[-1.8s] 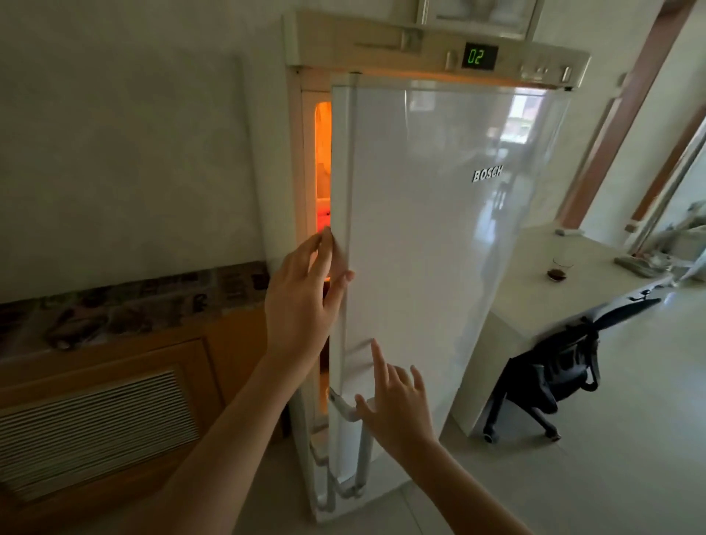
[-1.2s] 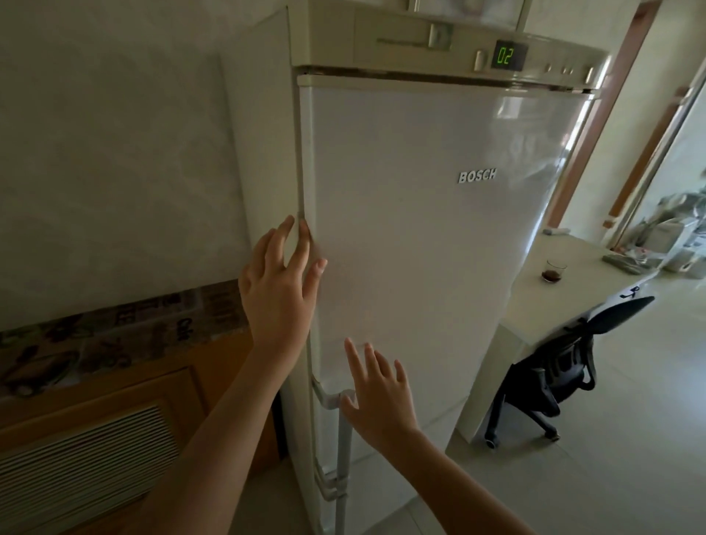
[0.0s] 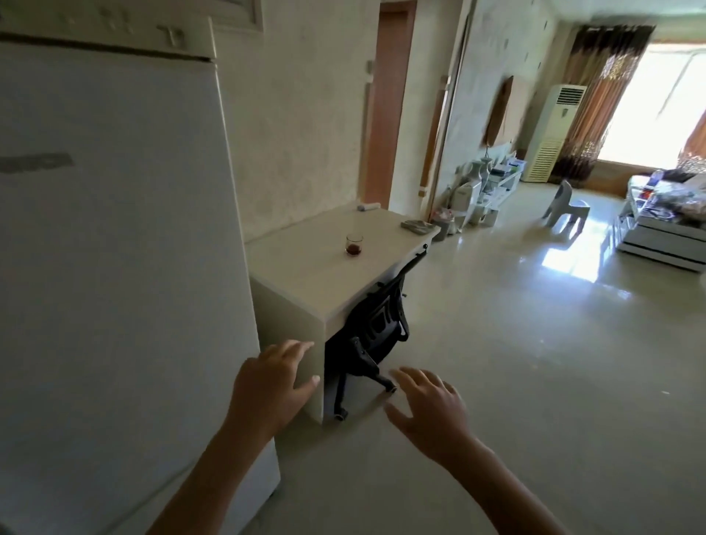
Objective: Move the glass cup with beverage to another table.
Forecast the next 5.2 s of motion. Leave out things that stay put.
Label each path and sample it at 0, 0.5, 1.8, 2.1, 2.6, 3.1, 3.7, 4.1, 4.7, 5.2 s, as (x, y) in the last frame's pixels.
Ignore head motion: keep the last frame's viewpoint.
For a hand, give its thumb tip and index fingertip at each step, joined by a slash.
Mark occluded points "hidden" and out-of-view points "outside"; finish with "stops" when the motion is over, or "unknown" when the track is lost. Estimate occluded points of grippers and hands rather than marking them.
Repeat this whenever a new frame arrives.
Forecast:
glass cup with red beverage: (354, 245) (354, 245) (354, 245) (354, 245) (354, 245) (355, 247) (371, 237) (404, 235) (544, 306) (705, 469)
left hand: (318, 381)/(310, 345) (403, 307)/(398, 292) (395, 226)/(385, 230) (381, 218)/(371, 222) (369, 218)/(361, 222) (369, 229)/(362, 234) (388, 230)/(382, 235) (431, 245)/(424, 251) (596, 322)/(594, 340) outside
right hand: (382, 401)/(388, 361) (447, 321)/(447, 302) (418, 220)/(411, 213) (398, 212)/(388, 210) (369, 235)/(357, 226) (361, 247)/(346, 240) (378, 238)/(362, 233) (416, 238)/(398, 233) (554, 307)/(558, 318) (687, 459)/outside

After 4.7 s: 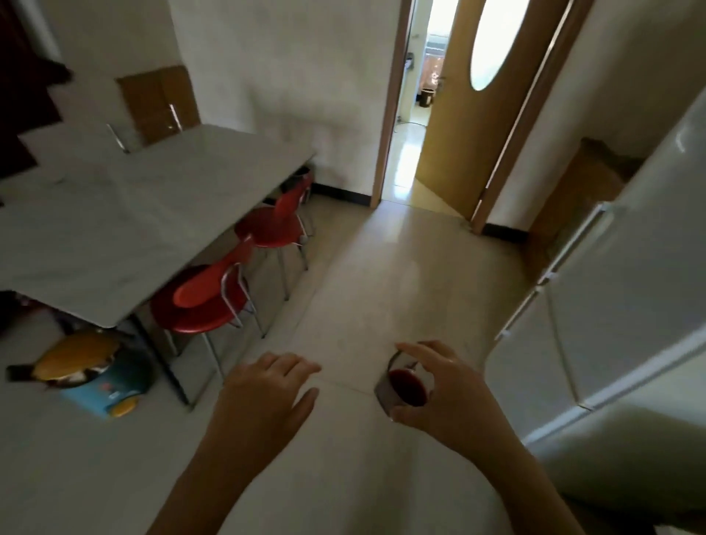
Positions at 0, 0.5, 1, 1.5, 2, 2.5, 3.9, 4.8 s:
glass cup with red beverage: (404, 387) (303, 241) (227, 178) (172, 170) (163, 193) (157, 199) (154, 154) hidden
left hand: (316, 392)/(316, 380) (255, 261)/(254, 260) (195, 205)/(193, 209) (159, 200)/(150, 195) (175, 237)/(157, 232) (171, 239)/(156, 230) (111, 209)/(81, 220) (136, 487)/outside
right hand: (383, 403)/(391, 340) (299, 258)/(286, 225) (225, 191)/(211, 169) (178, 183)/(162, 168) (171, 205)/(154, 195) (167, 212)/(150, 202) (115, 188)/(88, 185) (81, 433)/(15, 506)

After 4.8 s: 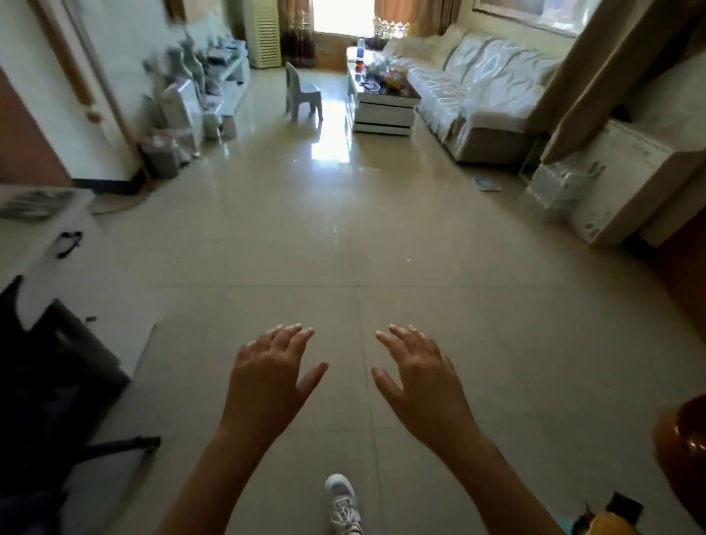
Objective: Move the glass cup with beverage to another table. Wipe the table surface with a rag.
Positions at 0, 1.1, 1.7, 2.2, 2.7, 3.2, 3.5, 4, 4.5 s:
gray-green rag: (35, 202) (35, 202) (35, 202) (27, 197) outside outside outside outside outside
left hand: (321, 366)/(305, 341) (1, 258)/outside outside outside outside outside outside outside outside
right hand: (376, 367)/(378, 332) (66, 218)/(57, 204) outside (19, 215)/(8, 209) outside outside outside outside outside

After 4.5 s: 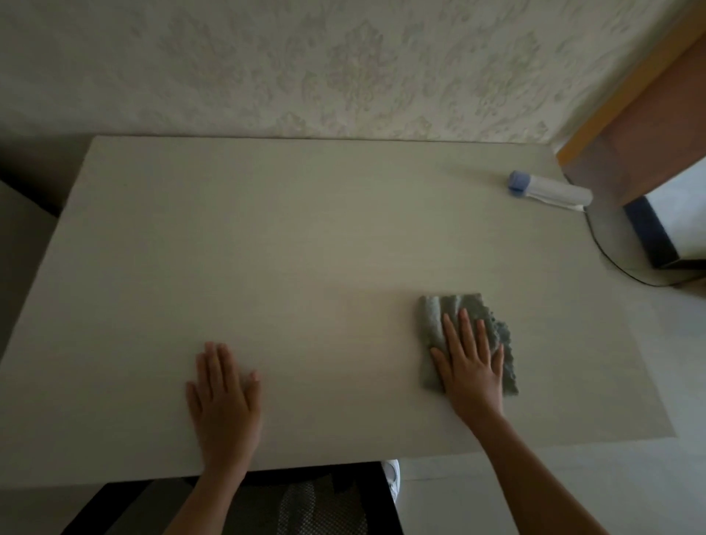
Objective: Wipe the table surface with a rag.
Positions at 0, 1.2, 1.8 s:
gray-green rag: (467, 343) (380, 345) (578, 362)
left hand: (253, 375)/(223, 353) (253, 362)/(222, 354) (323, 378)/(300, 352)
right hand: (436, 349)/(449, 317) (356, 365)/(356, 335) (542, 362)/(553, 331)

